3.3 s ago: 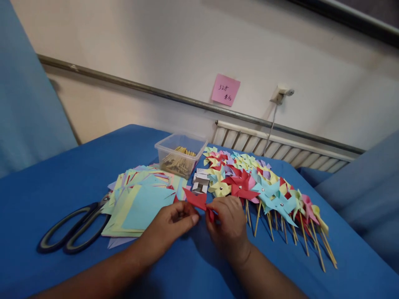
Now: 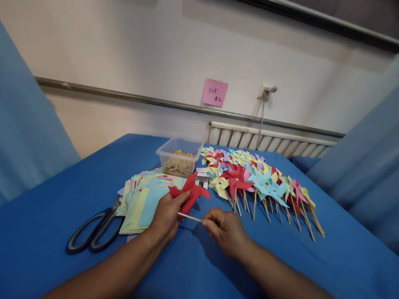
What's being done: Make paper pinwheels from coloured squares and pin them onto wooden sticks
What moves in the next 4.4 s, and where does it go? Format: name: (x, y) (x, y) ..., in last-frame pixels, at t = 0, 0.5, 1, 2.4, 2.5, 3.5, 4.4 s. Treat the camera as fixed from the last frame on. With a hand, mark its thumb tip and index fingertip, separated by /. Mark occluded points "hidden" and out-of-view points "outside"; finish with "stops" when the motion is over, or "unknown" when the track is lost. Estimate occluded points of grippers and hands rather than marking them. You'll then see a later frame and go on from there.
red paper pinwheel: (191, 194) (192, 197) (195, 200) stops
wooden stick: (195, 219) (198, 241) (203, 238) (203, 230) stops
left hand: (193, 191)/(190, 194) (194, 196)/(191, 202) (198, 198)/(197, 201) (202, 202)/(196, 203) (202, 203)/(195, 205) stops
right hand: (203, 222)/(204, 228) (186, 217)/(185, 226) (195, 212)/(194, 223) (199, 209)/(200, 216) stops

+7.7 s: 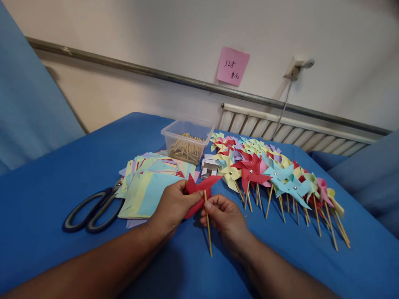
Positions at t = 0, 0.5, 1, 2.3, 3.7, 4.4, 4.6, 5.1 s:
red paper pinwheel: (201, 190) (201, 190) (202, 188) (203, 188) (207, 185) (204, 186) (201, 183) (203, 188)
wooden stick: (208, 223) (208, 223) (208, 222) (209, 222) (218, 218) (215, 216) (214, 216) (219, 222)
left hand: (206, 192)/(198, 194) (206, 191)/(198, 194) (207, 192)/(198, 192) (208, 191)/(199, 194) (197, 177)/(192, 168) unknown
right hand: (204, 202)/(206, 208) (203, 202)/(206, 208) (204, 200)/(207, 208) (205, 200)/(208, 206) (208, 196)/(208, 199) (202, 192)/(204, 201) (205, 200)/(205, 191) (204, 199)/(209, 191)

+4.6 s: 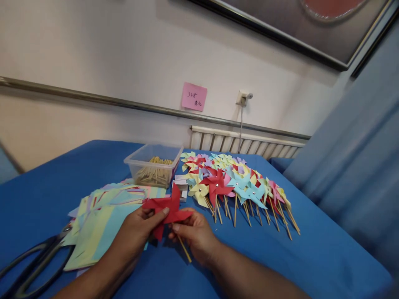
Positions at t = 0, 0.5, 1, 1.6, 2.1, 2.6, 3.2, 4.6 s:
red paper pinwheel: (168, 211) (171, 215) (172, 216) (172, 217) (171, 217) (171, 217) (163, 208) (163, 204)
wooden stick: (181, 242) (187, 247) (188, 251) (187, 251) (186, 249) (186, 250) (174, 224) (168, 234)
left hand: (172, 209)/(171, 209) (174, 213)/(175, 212) (174, 214)/(176, 212) (175, 214)/(177, 216) (174, 213)/(176, 213) (175, 214)/(179, 211) (166, 207)/(163, 216) (167, 205)/(165, 211)
right hand: (171, 228)/(173, 218) (171, 226)/(178, 217) (168, 230)/(178, 221) (170, 227)/(179, 225) (170, 228)/(178, 223) (171, 227)/(176, 222) (171, 226)/(174, 230) (165, 235)/(166, 239)

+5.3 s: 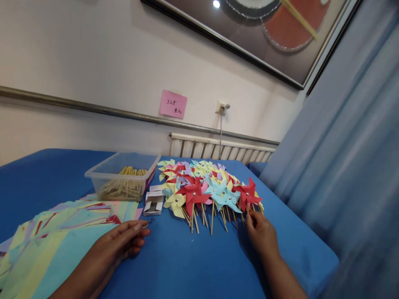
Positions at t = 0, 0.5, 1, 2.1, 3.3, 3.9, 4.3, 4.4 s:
wooden stick: (248, 212) (248, 214) (248, 220) stops
light blue paper square: (75, 255) (75, 255) (75, 255) (91, 257) (93, 259) (96, 265) stops
pile of coloured paper squares: (62, 237) (62, 237) (62, 237) (72, 236) (71, 236) (72, 239) stops
right hand: (248, 215)/(247, 218) (254, 213)/(252, 214) (156, 234)/(147, 230) (153, 239)/(141, 243) (146, 248)/(129, 256) stops

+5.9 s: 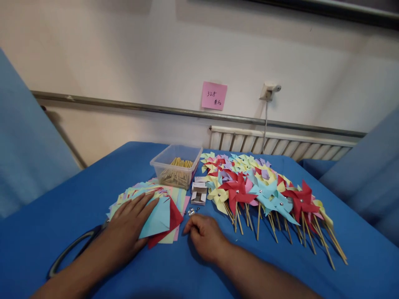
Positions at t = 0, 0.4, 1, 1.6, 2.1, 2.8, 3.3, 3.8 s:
light blue paper square: (156, 216) (155, 207) (157, 202) (160, 196) (161, 196) (158, 197) (153, 189) (194, 206)
left hand: (146, 229)/(159, 201) (157, 221)/(156, 193) (138, 225)/(154, 201) (167, 219)/(161, 195) (172, 212)/(169, 190) (163, 212)/(160, 198) (145, 199)/(150, 192) (191, 201)/(187, 205)
right hand: (195, 230)/(184, 234) (195, 230)/(183, 234) (195, 230)/(184, 235) (194, 230)/(183, 235) (194, 230)/(183, 235) (194, 230)/(182, 235) (195, 231)/(183, 236) (223, 203)/(201, 208)

